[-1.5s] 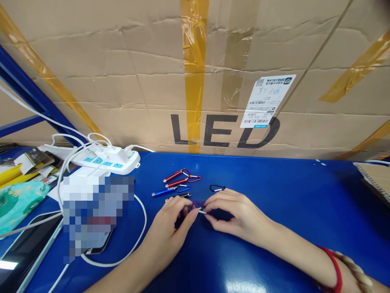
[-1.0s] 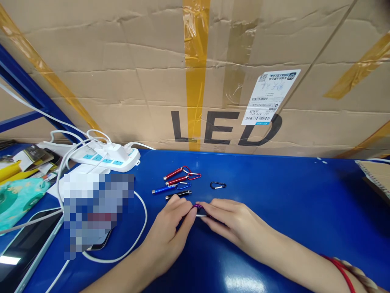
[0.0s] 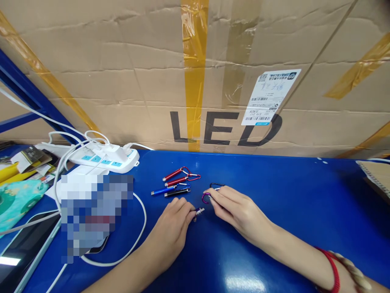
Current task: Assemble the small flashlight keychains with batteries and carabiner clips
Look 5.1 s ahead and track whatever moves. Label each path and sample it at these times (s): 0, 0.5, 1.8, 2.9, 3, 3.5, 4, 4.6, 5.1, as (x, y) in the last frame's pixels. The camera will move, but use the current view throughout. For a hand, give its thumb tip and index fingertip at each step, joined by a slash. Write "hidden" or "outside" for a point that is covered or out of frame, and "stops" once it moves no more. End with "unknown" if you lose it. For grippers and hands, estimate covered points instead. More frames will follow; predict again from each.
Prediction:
purple mini flashlight: (193, 216) (196, 216) (162, 218) stops
purple carabiner clip: (207, 198) (203, 206) (183, 205) stops
black mini flashlight: (177, 192) (177, 192) (180, 193) (198, 217) (195, 210) (193, 212) (202, 231) (210, 229) (212, 208)
silver flashlight end cap: (188, 190) (188, 190) (189, 191) hidden hidden hidden hidden (224, 204) (224, 204)
left hand: (192, 210)/(196, 223) (197, 217)/(201, 226) (175, 193)/(177, 193) (186, 213)/(204, 212) (187, 210)/(198, 207) (184, 209)/(195, 206) (194, 224)/(199, 222) (195, 230)/(204, 226) (184, 215)/(187, 208)
right hand: (213, 203)/(204, 198) (211, 210)/(201, 211) (215, 190)/(208, 186) (224, 206)/(217, 209) (221, 208)/(215, 207) (210, 225)/(204, 219) (212, 214)/(207, 209) (198, 235)/(197, 234) (210, 212)/(205, 213)

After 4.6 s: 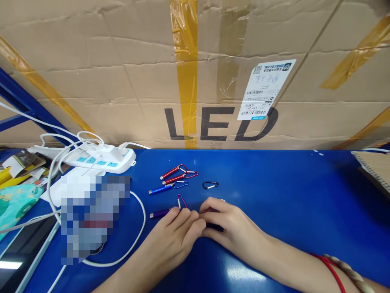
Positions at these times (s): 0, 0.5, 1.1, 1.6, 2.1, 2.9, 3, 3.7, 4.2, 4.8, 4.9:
black mini flashlight: (206, 226) (209, 204) (199, 233) (189, 225) (195, 224) (194, 225) (195, 225) (190, 216) (191, 224) (189, 219) (189, 219)
silver button battery: (202, 219) (202, 219) (202, 220) (201, 221) (214, 215) hidden hidden hidden hidden hidden hidden
silver button battery: hidden (197, 214) (197, 214) hidden hidden hidden hidden (202, 224) (197, 222) hidden hidden
left hand: (192, 227)/(202, 223) (181, 213)/(183, 206) (203, 239)/(214, 230) (190, 222)/(195, 237) (204, 228)/(205, 227) (197, 224)/(205, 228) (196, 224)/(204, 228) (194, 216)/(197, 221) (200, 226)/(204, 226) (198, 219)/(198, 224) (197, 218)/(199, 224)
right hand: (196, 232)/(195, 231) (207, 208)/(202, 210) (193, 245)/(195, 260) (199, 213)/(194, 214) (201, 208)/(203, 212) (204, 232)/(201, 229) (204, 229)/(199, 229) (206, 224)/(204, 223) (204, 226)/(199, 229) (218, 214)/(211, 212) (215, 213)/(209, 213)

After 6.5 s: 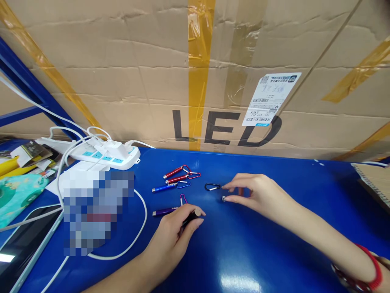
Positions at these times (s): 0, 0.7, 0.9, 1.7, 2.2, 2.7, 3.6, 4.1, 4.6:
black mini flashlight: (191, 217) (196, 215) (199, 221) (198, 219) (197, 225) (202, 233) (198, 229) (199, 224) (189, 212)
silver flashlight end cap: (224, 199) (212, 204) (208, 219) (206, 216) (210, 225) (208, 230) (212, 229) (209, 223) (207, 228)
left hand: (200, 215)/(205, 218) (195, 217)/(207, 214) (198, 223)/(211, 219) (195, 222)/(210, 211) (204, 225)/(215, 229) (197, 232)/(206, 242) (206, 229)/(213, 235) (197, 224)/(213, 221) (197, 211)/(205, 210)
right hand: (226, 199)/(221, 192) (214, 201)/(214, 205) (208, 219)/(210, 222) (202, 226)/(211, 225) (218, 226)/(211, 230) (203, 240)/(209, 234) (220, 224)/(215, 231) (206, 229)/(216, 234) (210, 213)/(210, 207)

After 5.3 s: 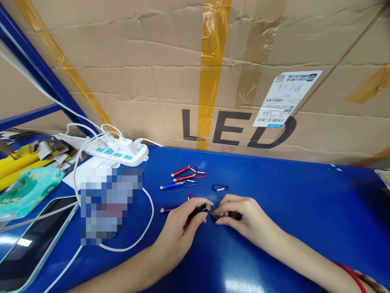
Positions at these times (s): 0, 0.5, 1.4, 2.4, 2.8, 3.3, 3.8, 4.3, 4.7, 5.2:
black mini flashlight: (198, 212) (205, 218) (201, 223) (207, 225) (201, 220) (209, 236) (205, 221) (203, 220) (213, 231) (205, 220)
silver flashlight end cap: (216, 218) (218, 214) (216, 223) (219, 226) (216, 220) (225, 239) (216, 221) (218, 219) (218, 230) (216, 219)
left hand: (205, 209)/(213, 206) (210, 219)/(222, 214) (210, 223)/(223, 222) (208, 226)/(224, 224) (210, 221)/(221, 223) (216, 237)/(215, 248) (205, 221)/(219, 218) (210, 219)/(219, 223) (202, 227)/(210, 240) (204, 219)/(218, 218)
right hand: (214, 219)/(211, 219) (217, 210)/(215, 206) (219, 228)/(220, 225) (214, 231)/(223, 233) (229, 220)/(219, 223) (226, 234)/(227, 242) (211, 227)/(220, 227) (233, 215)/(221, 217) (213, 230)/(222, 233) (211, 223)/(219, 225)

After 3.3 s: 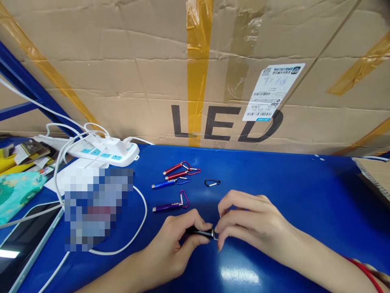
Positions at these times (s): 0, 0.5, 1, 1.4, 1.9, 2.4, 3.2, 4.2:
black mini flashlight: (200, 232) (196, 217) (194, 217) (204, 227) (196, 216) (185, 206) (180, 211) (196, 219)
black carabiner clip: (212, 182) (212, 182) (212, 182) (212, 182) (212, 182) (211, 183) (199, 223) (209, 205)
silver flashlight end cap: (215, 234) (206, 217) (208, 214) (209, 225) (206, 215) (195, 198) hidden (203, 215)
left hand: (207, 232)/(206, 243) (196, 217)/(210, 213) (201, 215)/(210, 218) (194, 224)/(201, 236) (196, 216)/(210, 213) (193, 201)/(198, 203) (195, 203)/(187, 216) (200, 220)/(201, 232)
right hand: (216, 229)/(217, 236) (202, 222)/(211, 221) (223, 209)/(212, 212) (204, 225)/(213, 228) (202, 219)/(211, 220) (218, 190)/(210, 180) (204, 229)/(195, 216) (217, 209)/(206, 198)

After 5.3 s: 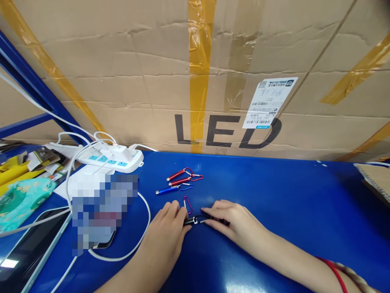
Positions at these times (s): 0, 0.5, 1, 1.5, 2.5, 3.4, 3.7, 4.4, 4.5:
purple mini flashlight: hidden (174, 206) (179, 196) (167, 202) stops
purple carabiner clip: (188, 205) (186, 198) (192, 192) stops
black mini flashlight: (189, 221) (179, 221) (181, 201) (188, 211) (210, 215) (207, 216) stops
black carabiner clip: (205, 220) (199, 219) (195, 197) hidden hidden hidden hidden hidden hidden
silver flashlight end cap: (195, 221) (188, 220) (189, 198) (196, 207) (221, 216) stops
red flashlight keychain: (178, 174) (178, 174) (166, 184) stops
red flashlight keychain: (182, 181) (182, 181) (174, 187) stops
left hand: (184, 219)/(187, 222) (159, 219)/(167, 209) (167, 204)/(174, 198) (188, 209)/(186, 206) (194, 216)/(198, 222) (184, 198)/(193, 195) (184, 199)/(194, 196) (186, 199)/(193, 201) (186, 199)/(193, 201)
right hand: (206, 221)/(199, 217) (190, 174)/(185, 164) (174, 179)/(170, 179) (195, 212)/(195, 209) (199, 216)/(188, 213) (196, 220)/(193, 223) (195, 222)/(199, 228) (198, 224)/(192, 221) (199, 224)/(192, 223)

